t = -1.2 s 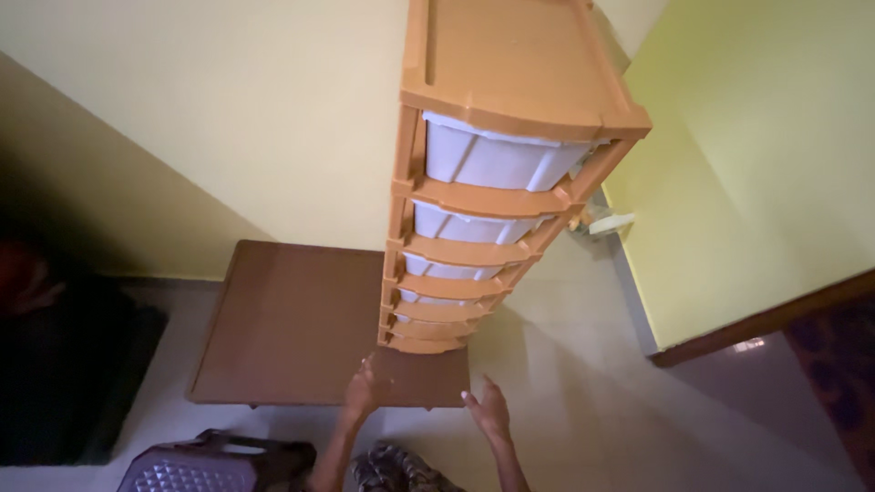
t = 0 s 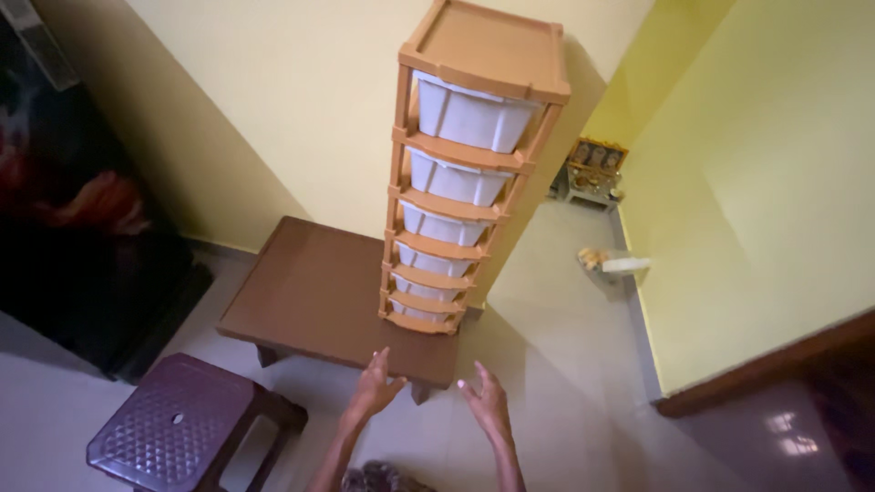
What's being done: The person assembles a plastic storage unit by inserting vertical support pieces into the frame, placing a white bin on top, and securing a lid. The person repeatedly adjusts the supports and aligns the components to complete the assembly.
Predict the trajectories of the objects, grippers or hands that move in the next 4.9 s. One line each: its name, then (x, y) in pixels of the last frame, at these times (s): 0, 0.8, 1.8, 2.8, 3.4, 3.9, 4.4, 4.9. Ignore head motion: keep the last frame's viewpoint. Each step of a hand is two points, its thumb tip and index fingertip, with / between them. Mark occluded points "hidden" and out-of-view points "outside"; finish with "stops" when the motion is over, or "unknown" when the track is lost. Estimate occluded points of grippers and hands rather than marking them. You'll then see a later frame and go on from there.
orange plastic drawer tower with white bins: (455, 202) (455, 202) (455, 202) (455, 202) (455, 202) (455, 202) (456, 184) (454, 185)
left hand: (406, 378)/(385, 343) (393, 340)/(375, 294) (330, 166)/(352, 150) (389, 154)/(380, 147) (432, 175)/(399, 123) (428, 107)/(414, 39) (434, 75)/(438, 40) (429, 71)/(434, 33)
right hand: (461, 384)/(479, 361) (444, 337)/(464, 319) (531, 233)/(537, 211) (494, 187)/(514, 165) (494, 184)/(520, 139) (521, 127)/(543, 69) (523, 124)/(539, 70) (505, 114)/(541, 64)

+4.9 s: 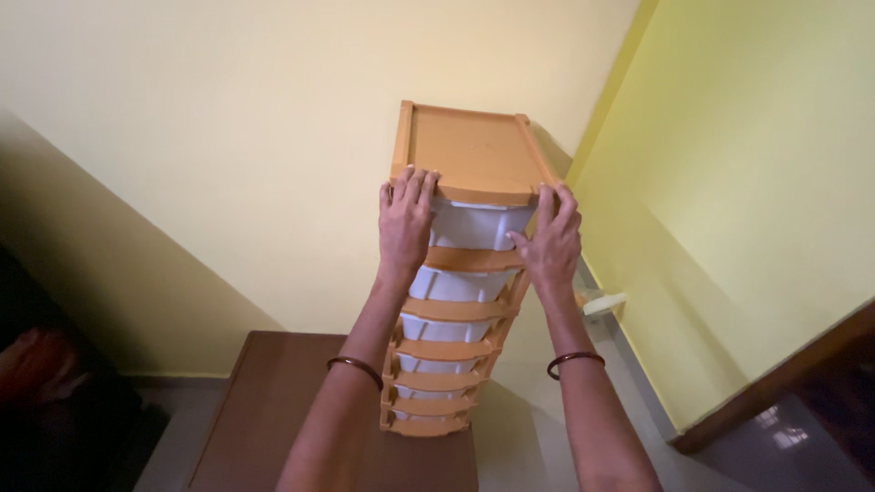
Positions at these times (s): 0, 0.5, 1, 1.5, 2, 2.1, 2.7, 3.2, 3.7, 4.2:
left hand: (428, 208)/(432, 174) (431, 210)/(432, 174) (412, 225)/(432, 180) (427, 283)/(433, 253) (417, 283)/(429, 254) (417, 283)/(430, 254) (412, 289)/(430, 254) (407, 293)/(430, 255) (409, 295)/(430, 258) (410, 299)/(431, 261)
right hand: (510, 234)/(544, 187) (509, 235)/(545, 188) (520, 250)/(550, 199) (502, 301)/(512, 264) (501, 297)/(509, 263) (501, 298)/(509, 265) (499, 299)/(509, 264) (512, 300)/(509, 265) (515, 304)/(512, 267) (515, 308)/(513, 272)

